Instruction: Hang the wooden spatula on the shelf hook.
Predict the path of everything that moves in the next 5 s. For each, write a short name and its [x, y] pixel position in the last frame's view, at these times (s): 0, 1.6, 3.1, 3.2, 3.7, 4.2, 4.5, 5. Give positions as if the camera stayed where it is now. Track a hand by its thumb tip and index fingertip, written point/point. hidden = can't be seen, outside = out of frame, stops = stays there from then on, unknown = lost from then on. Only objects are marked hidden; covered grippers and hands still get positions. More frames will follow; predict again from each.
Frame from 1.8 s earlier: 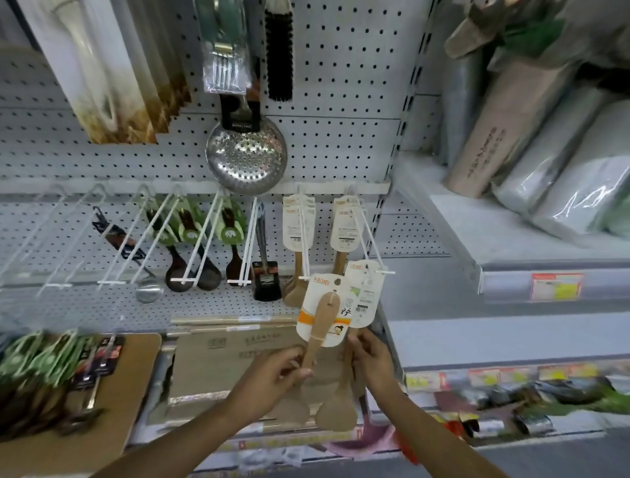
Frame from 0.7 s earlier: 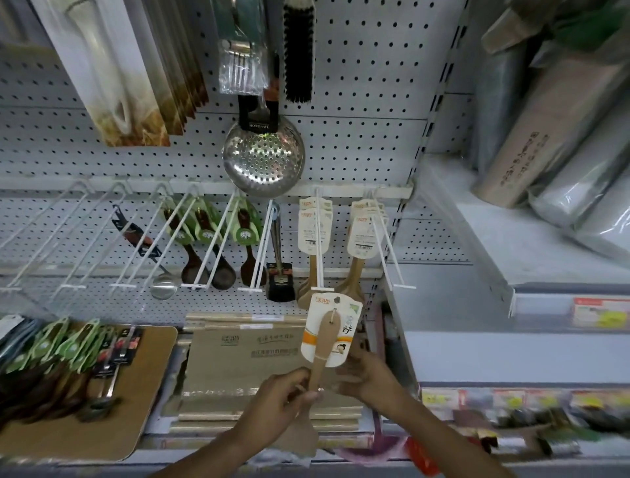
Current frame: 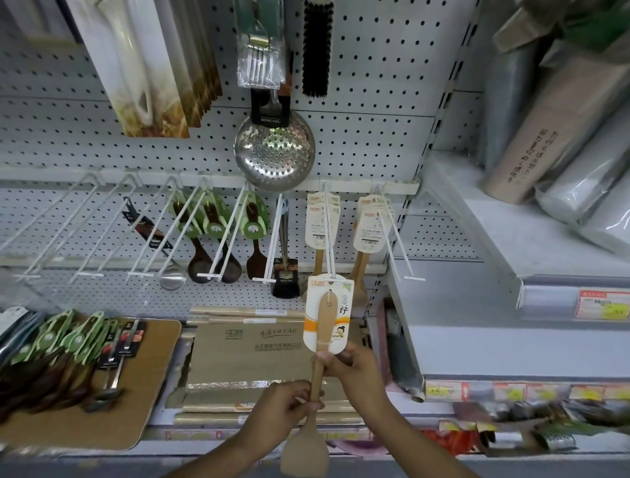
wooden spatula with card label: [317, 375] [320, 285] hidden hidden hidden hidden hidden hidden
left hand: [322, 403]/[324, 397] [307, 315]/[310, 297] outside outside outside outside outside outside
right hand: [321, 353]/[318, 352] [321, 276]/[324, 271] outside outside outside outside outside outside

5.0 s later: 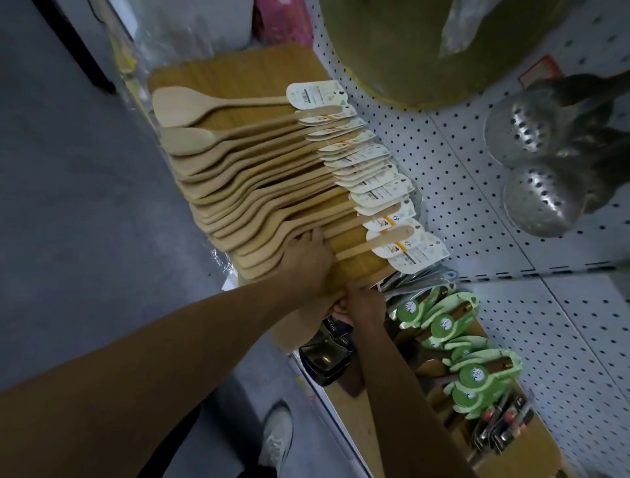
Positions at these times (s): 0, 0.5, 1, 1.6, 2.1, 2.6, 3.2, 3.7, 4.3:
wooden spatula with card label: [340, 256] [426, 322] outside hidden hidden hidden hidden hidden hidden
wooden spatula with card label: [359, 283] [432, 338] outside outside hidden hidden hidden outside outside
left hand: [318, 270]/[320, 247] [409, 344]/[407, 326] outside unknown
right hand: [347, 286]/[343, 299] [440, 356]/[435, 367] outside unknown

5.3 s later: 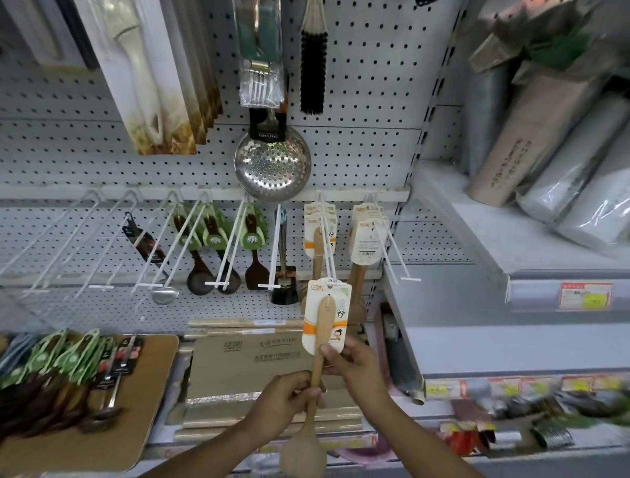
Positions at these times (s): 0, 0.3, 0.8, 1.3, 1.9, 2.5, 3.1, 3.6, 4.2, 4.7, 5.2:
wooden spatula with card label: [317, 375] [314, 373] [314, 339] [321, 308] [315, 267] hidden hidden hidden hidden hidden hidden
left hand: [318, 388]/[321, 394] [317, 392]/[321, 391] [313, 362]/[317, 362] [319, 328]/[321, 331] [265, 325]/[267, 304] [5, 427]/[8, 391] outside outside outside outside outside
right hand: [323, 346]/[320, 341] [325, 344]/[320, 335] [321, 304]/[316, 301] [324, 275]/[321, 276] [293, 317]/[285, 301] [56, 400]/[45, 379] outside outside outside outside outside

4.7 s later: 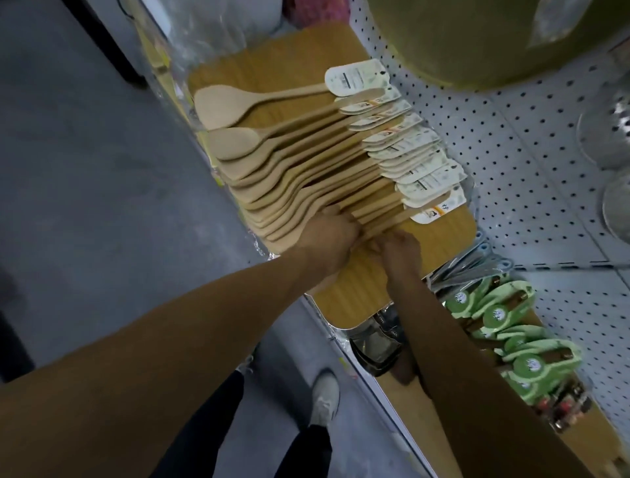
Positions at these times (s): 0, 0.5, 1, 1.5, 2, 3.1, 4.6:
wooden spatula with card label: [362, 217] [389, 231] [438, 317] outside hidden hidden hidden
wooden spatula with card label: [382, 227] [400, 243] [454, 314] outside outside hidden hidden
left hand: [351, 236]/[356, 231] [376, 248]/[377, 242] [428, 321]/[430, 310] outside outside unknown
right hand: [373, 238]/[376, 235] [385, 253]/[381, 250] [449, 327]/[443, 324] outside unknown

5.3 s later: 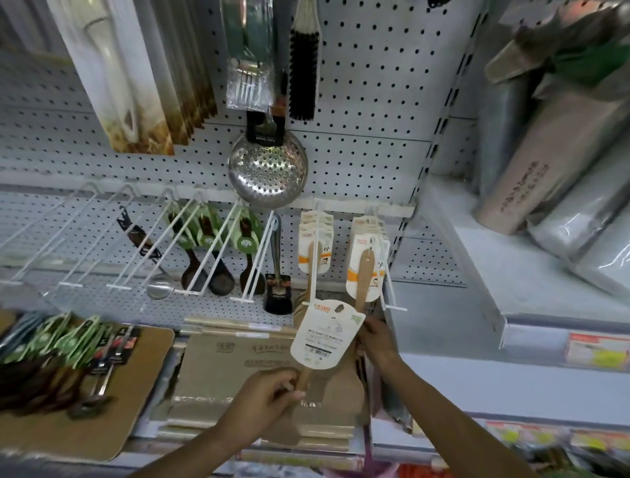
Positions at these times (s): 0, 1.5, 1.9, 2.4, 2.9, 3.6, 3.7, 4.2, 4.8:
wooden spatula with card label: [305, 376] [299, 380] [305, 339] [308, 320] [306, 282] hidden hidden hidden hidden
wooden spatula with card label: [359, 310] [360, 286] stops
left hand: [304, 393]/[306, 394] [298, 419]/[298, 416] [302, 371]/[300, 372] [307, 348]/[308, 349] [256, 326]/[259, 310] outside outside outside outside
right hand: [355, 326]/[347, 324] [302, 354]/[299, 344] [307, 314]/[305, 304] [310, 293]/[309, 291] [305, 316]/[299, 310] outside outside outside outside

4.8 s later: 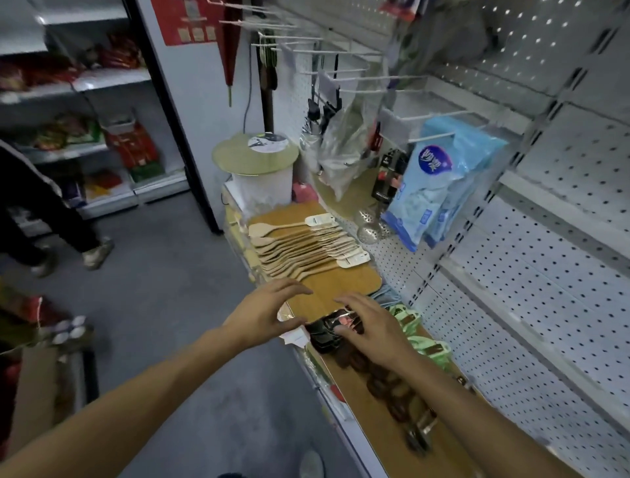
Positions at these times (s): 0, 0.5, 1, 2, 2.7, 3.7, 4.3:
wooden spatula with card label: hidden [311, 261] [311, 261] [339, 306] [412, 356] outside outside
wooden spatula with card label: [320, 269] [320, 269] [320, 269] [354, 319] [437, 380] outside hidden
left hand: [307, 318]/[311, 290] [289, 273]/[296, 261] [296, 269]/[308, 261] [336, 312]/[331, 316] [398, 381]/[403, 367] outside outside
right hand: [334, 324]/[334, 296] [306, 279]/[313, 265] [309, 269]/[317, 271] [340, 316]/[337, 316] [422, 373]/[413, 379] outside unknown

